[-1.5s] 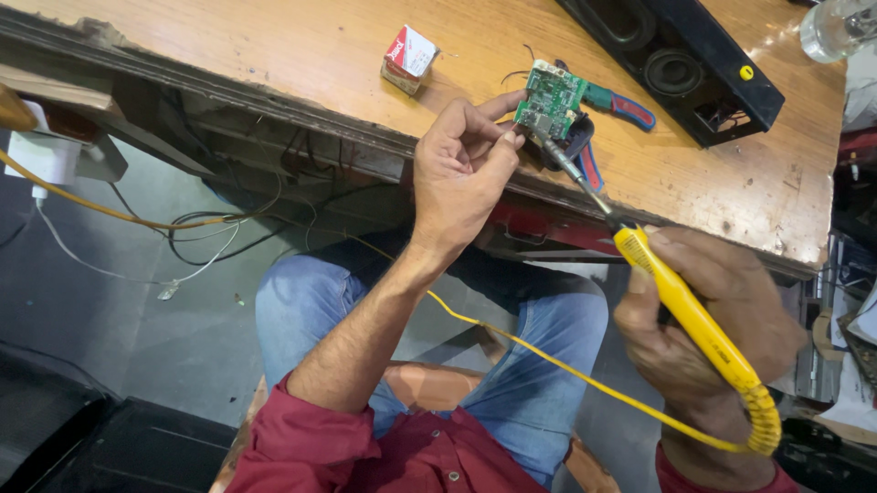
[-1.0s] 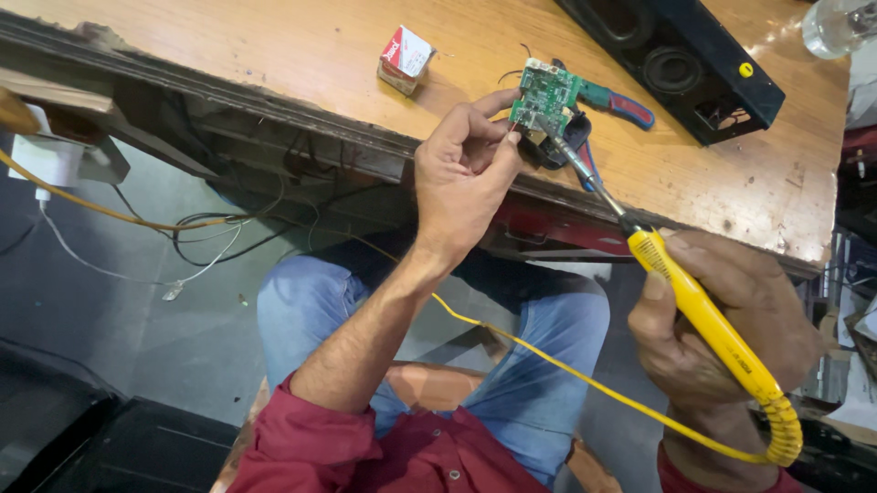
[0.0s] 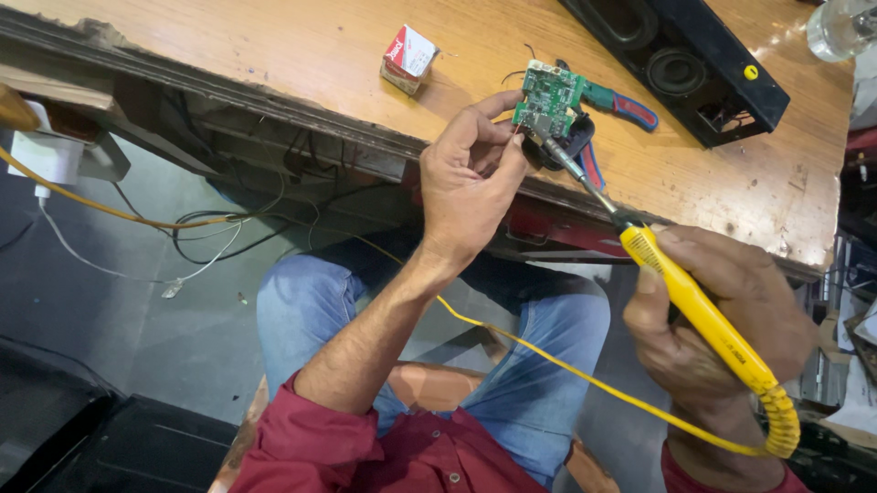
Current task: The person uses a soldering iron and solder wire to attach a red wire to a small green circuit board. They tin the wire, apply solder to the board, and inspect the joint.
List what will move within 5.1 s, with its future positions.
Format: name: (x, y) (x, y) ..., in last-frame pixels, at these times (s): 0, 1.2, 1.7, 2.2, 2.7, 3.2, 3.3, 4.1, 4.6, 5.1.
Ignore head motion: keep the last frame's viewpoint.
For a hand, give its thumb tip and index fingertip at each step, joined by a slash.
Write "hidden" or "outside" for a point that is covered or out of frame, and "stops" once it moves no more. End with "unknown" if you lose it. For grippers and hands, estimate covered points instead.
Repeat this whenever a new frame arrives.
yellow soldering iron: (662, 271) (657, 266) (661, 269) (654, 268) (646, 269) (667, 274) (668, 274) (650, 199) (634, 136) (565, 107)
left hand: (519, 139)/(512, 139) (527, 138)/(519, 139) (522, 140)/(517, 141) (523, 143)/(519, 140) (527, 142)/(519, 140) (521, 141)/(514, 141) (521, 141)/(513, 142) (516, 138)/(508, 138) (506, 135)/(495, 137) (501, 134)/(490, 135)
right hand: (651, 256)/(670, 244) (646, 248)/(666, 239) (649, 253)/(667, 240) (642, 255)/(659, 244) (636, 254)/(651, 242) (659, 273)/(675, 250) (657, 275)/(675, 252) (640, 250)/(692, 192) (590, 158)/(607, 140) (522, 135)/(542, 115)

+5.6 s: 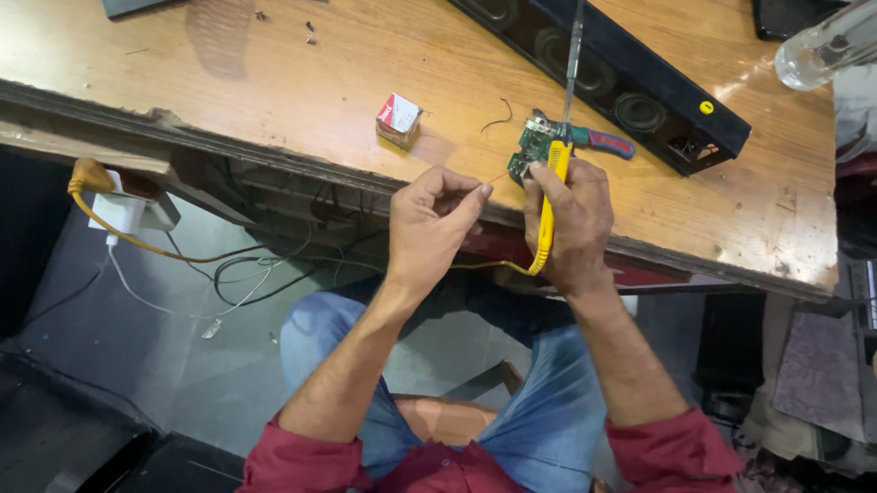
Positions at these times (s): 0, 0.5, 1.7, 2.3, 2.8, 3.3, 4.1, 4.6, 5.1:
yellow soldering iron: (559, 159) (571, 161) (564, 156) (535, 168) (518, 197) (503, 228) (563, 308) (544, 311) (545, 311)
thin black wire: (503, 118) (503, 118) (503, 118) (484, 197) (474, 215) (466, 233) (413, 186) (414, 192) (418, 193)
left hand: (484, 189)/(480, 192) (438, 173)/(431, 171) (473, 133)/(475, 126) (458, 203)/(461, 204) (459, 219)/(455, 182) (449, 235)/(455, 222) (411, 191)/(413, 194) (417, 196)/(411, 197) (420, 198)/(413, 199)
right hand: (528, 179)/(537, 164) (539, 180)/(551, 164) (530, 181)/(543, 160) (498, 191)/(519, 183) (484, 221)/(503, 219) (474, 252)/(491, 246) (555, 322)/(557, 314) (543, 335)/(535, 317) (543, 338)/(534, 318)

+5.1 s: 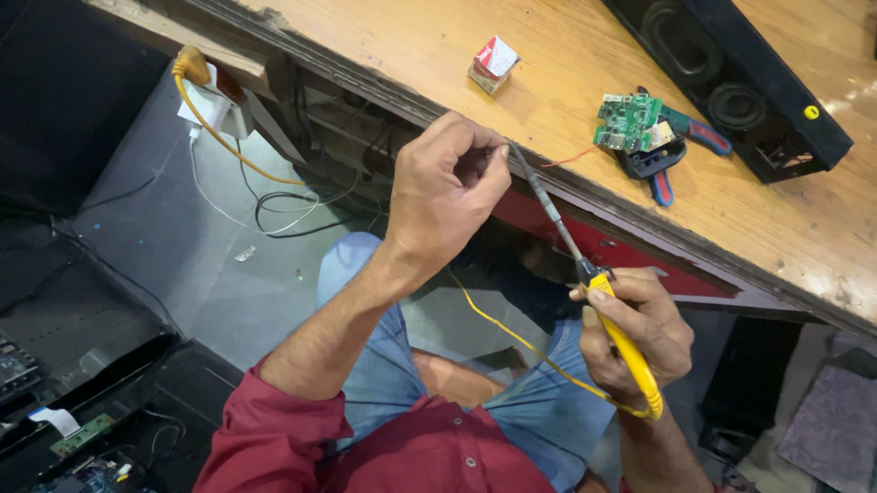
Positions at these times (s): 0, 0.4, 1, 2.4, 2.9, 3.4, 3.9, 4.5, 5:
yellow soldering iron: (602, 289) (601, 289) (601, 290) (666, 225) (575, 138) (578, 100) (621, 75) (604, 79) (626, 103)
thin black wire: (506, 144) (507, 144) (508, 144) (522, 152) (535, 146) (536, 113) (527, 92) hidden hidden
small red and white box: (492, 64) (492, 64) (492, 64) (492, 64) (492, 64) (492, 64) (492, 64) (500, 52) (491, 43)
left hand: (504, 151)/(496, 150) (507, 156)/(500, 146) (506, 154)/(499, 149) (519, 158)/(515, 152) (526, 153)/(524, 144) (536, 110)/(529, 112) (523, 96)/(521, 88) (511, 89)/(509, 77) (495, 82)/(495, 67)
right hand: (591, 317)/(591, 293) (591, 315)/(592, 294) (592, 311)/(591, 294) (636, 247)/(644, 223) (544, 154)/(549, 133) (537, 140)/(554, 100) (587, 86)/(602, 71) (573, 98)/(579, 73) (603, 114)/(645, 74)

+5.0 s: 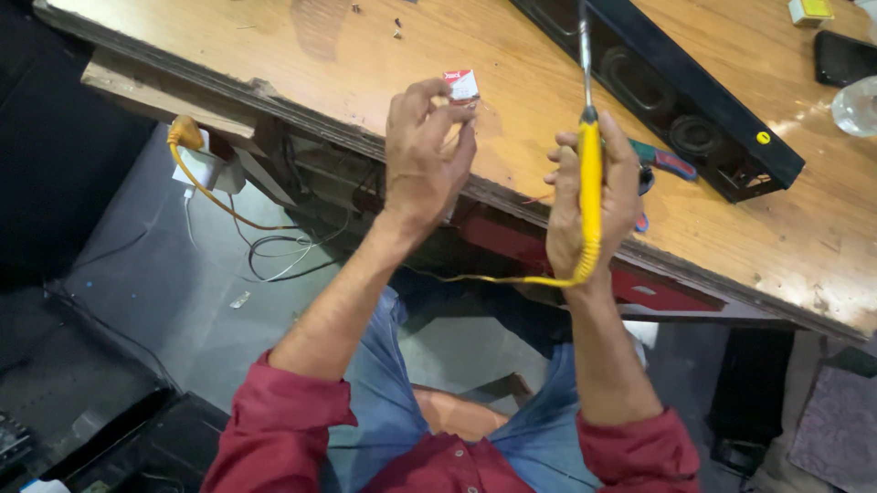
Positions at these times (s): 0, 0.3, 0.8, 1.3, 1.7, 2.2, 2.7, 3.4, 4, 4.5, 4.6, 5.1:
yellow soldering iron: (589, 140) (609, 187) (596, 207) (589, 205) (586, 204) (583, 205) (588, 204) (583, 204) (600, 198) (631, 188) stops
left hand: (468, 127)/(466, 114) (482, 131)/(477, 123) (481, 127)/(476, 123) (483, 126)/(478, 121) (482, 126)/(477, 120) (481, 126)/(476, 122) (479, 128)/(474, 122) (481, 128)/(476, 123) (482, 126)/(477, 120) (484, 119)/(479, 121) (488, 119)/(485, 121) (493, 119)/(487, 123)
right hand: (570, 151)/(603, 113) (608, 188)/(611, 163) (602, 199)/(599, 184) (590, 198)/(590, 181) (586, 197)/(587, 181) (583, 197)/(582, 181) (589, 197)/(590, 182) (584, 197)/(584, 183) (606, 192)/(599, 179) (666, 182)/(624, 194) (666, 179)/(627, 192) (665, 176)/(627, 187)

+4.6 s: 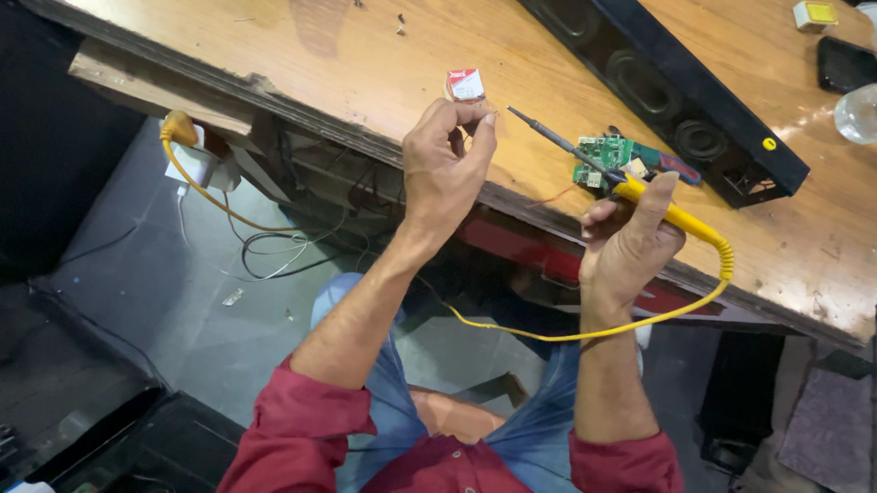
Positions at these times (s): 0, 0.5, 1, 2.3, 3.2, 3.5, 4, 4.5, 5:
yellow soldering iron: (634, 189) (634, 189) (634, 189) (631, 190) (629, 191) (629, 191) (618, 228) (653, 255) (565, 291)
thin black wire: (495, 112) (499, 113) (502, 114) (502, 117) (500, 117) (500, 118) (496, 122) (491, 131) (482, 125)
left hand: (491, 118)/(488, 120) (496, 118)/(490, 122) (497, 118)/(491, 121) (497, 123)/(491, 123) (495, 124)/(489, 125) (496, 124)/(489, 124) (494, 125)/(486, 125) (490, 135)/(486, 127) (475, 132)/(475, 125)
right hand: (670, 183)/(629, 195) (669, 180)/(630, 190) (670, 182)/(628, 193) (666, 184)/(629, 193) (665, 183)/(628, 192) (665, 183)/(625, 192) (627, 229)/(627, 207) (653, 266)/(668, 243) (556, 282)/(572, 277)

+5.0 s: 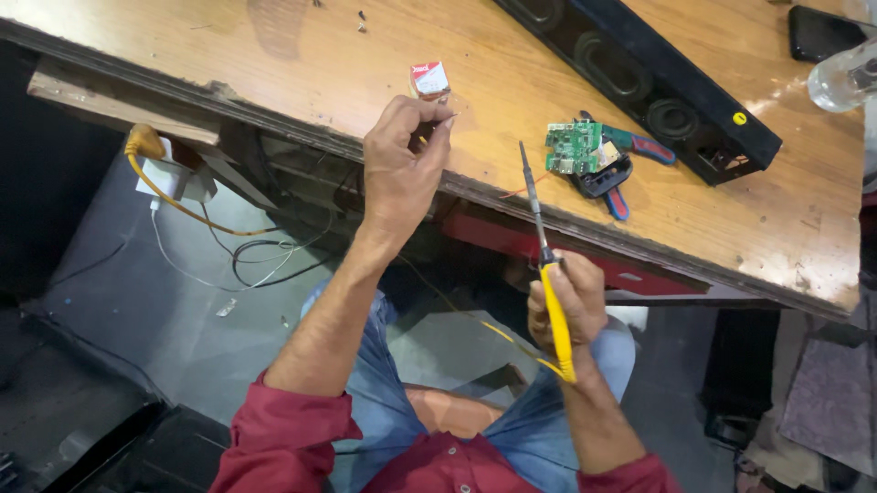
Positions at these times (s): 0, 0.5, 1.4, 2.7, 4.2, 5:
yellow soldering iron: (551, 278) (572, 258) (602, 157) (652, 170) (653, 175) (791, 270)
green circuit board: (574, 148) (574, 148) (570, 149) (599, 157) stops
thin red wire: (522, 189) (522, 189) (522, 189) hidden hidden (510, 135)
thin black wire: (454, 116) (458, 122) (536, 171) (566, 176) (563, 162) hidden
left hand: (447, 124)/(447, 117) (451, 130)/(450, 123) (530, 177)/(528, 167) (558, 174)/(556, 173) (560, 159)/(552, 159) (556, 156)/(552, 156)
right hand: (542, 270)/(557, 264) (559, 259)/(577, 244) (570, 182)/(582, 154) (579, 192)/(638, 166) (595, 193)/(635, 173) (776, 319)/(810, 257)

